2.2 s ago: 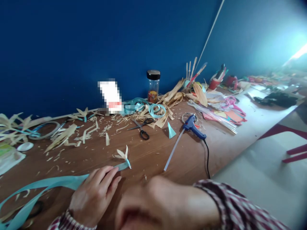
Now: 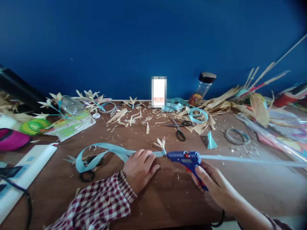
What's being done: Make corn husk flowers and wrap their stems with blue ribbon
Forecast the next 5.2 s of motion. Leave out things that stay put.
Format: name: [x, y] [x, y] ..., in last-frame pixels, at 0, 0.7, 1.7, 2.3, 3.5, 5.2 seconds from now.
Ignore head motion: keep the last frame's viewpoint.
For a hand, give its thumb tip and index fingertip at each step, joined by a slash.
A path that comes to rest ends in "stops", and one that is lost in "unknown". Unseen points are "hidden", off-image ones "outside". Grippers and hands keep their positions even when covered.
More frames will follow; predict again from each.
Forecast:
blue hot glue gun: [187, 159] [185, 158] [178, 155] [173, 153] [179, 148] [183, 146]

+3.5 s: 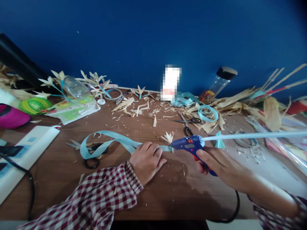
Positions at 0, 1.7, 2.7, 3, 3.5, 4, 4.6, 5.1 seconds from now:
right hand: [202, 161]/[195, 164] [208, 161]/[199, 161] [204, 162]/[193, 156] [203, 160]/[198, 162] [203, 162]/[200, 166] [208, 162]/[196, 160] [206, 159]/[200, 161] [211, 162]/[199, 158]

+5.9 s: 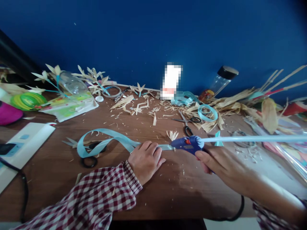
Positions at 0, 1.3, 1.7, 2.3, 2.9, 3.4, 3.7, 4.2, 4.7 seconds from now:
blue hot glue gun: [191, 144] [191, 149] [233, 152] [252, 139] [252, 142] stops
long light blue ribbon strip: [118, 136] [120, 136] [121, 137] [123, 136] [123, 138] stops
left hand: [164, 158]/[161, 151] [164, 158]/[161, 151] [162, 157]/[161, 151] [163, 157]/[162, 149] [163, 148]/[162, 146] [161, 144]/[161, 146] [164, 145]/[166, 148] [167, 147]/[165, 148] [165, 154]/[171, 153]
right hand: [207, 161]/[196, 156] [207, 167]/[194, 158] [242, 159]/[246, 176] [261, 149]/[260, 141] [207, 149]/[200, 149] [174, 142]/[176, 144] [177, 142]/[176, 144] [180, 139]/[179, 140] [177, 144]/[176, 149]

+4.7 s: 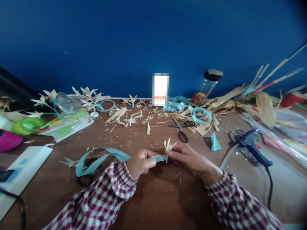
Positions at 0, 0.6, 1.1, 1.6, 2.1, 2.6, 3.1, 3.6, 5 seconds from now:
long light blue ribbon strip: [117, 153] [120, 153] [123, 154] [122, 155] [122, 155] [122, 155] [121, 155] [121, 156] [121, 157]
left hand: [158, 164]/[165, 162] [159, 164]/[163, 166] [164, 164]/[163, 167] [164, 162]/[162, 166] [165, 165]/[163, 166] [166, 166]/[164, 166] [164, 162]/[162, 164] [161, 160]/[161, 161] [163, 162]/[159, 166]

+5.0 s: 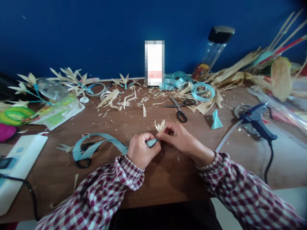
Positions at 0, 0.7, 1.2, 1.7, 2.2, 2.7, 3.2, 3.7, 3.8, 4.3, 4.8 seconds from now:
right hand: [157, 135]/[162, 137] [159, 133]/[164, 141] [159, 136]/[163, 140] [157, 138]/[162, 141] [159, 138]/[161, 143] [161, 136]/[164, 141] [160, 136]/[165, 139] [158, 137]/[163, 140] [157, 138]/[162, 139] [159, 139]/[162, 143] [159, 139]/[163, 142]

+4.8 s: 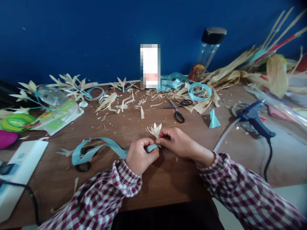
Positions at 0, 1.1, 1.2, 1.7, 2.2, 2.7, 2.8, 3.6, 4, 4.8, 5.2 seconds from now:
corn husk flower: [155, 132] [157, 127] [157, 127] [160, 123] [162, 121] [161, 121] [161, 121] [160, 121] [158, 122] [155, 126] [155, 127]
long light blue ribbon strip: [113, 144] [110, 144] [110, 144] [105, 135] [105, 137] [103, 136] [103, 136] [103, 136] [105, 136] [108, 139] [109, 139]
left hand: [158, 149]/[156, 153] [156, 144]/[157, 147] [157, 144]/[158, 145] [144, 131]/[148, 129] [144, 129]/[145, 130] [147, 130]/[145, 131] [146, 129]/[146, 131] [139, 126]/[141, 123] [150, 134]/[154, 130] [155, 139]/[156, 138] [154, 138]/[155, 139]
right hand: [157, 141]/[161, 143] [158, 135]/[160, 140] [158, 134]/[160, 139] [162, 129]/[163, 133] [163, 127]/[164, 131] [162, 128]/[164, 131] [162, 128]/[164, 131] [161, 128]/[163, 131] [160, 129]/[161, 132] [158, 133]/[158, 135] [157, 136]/[159, 137]

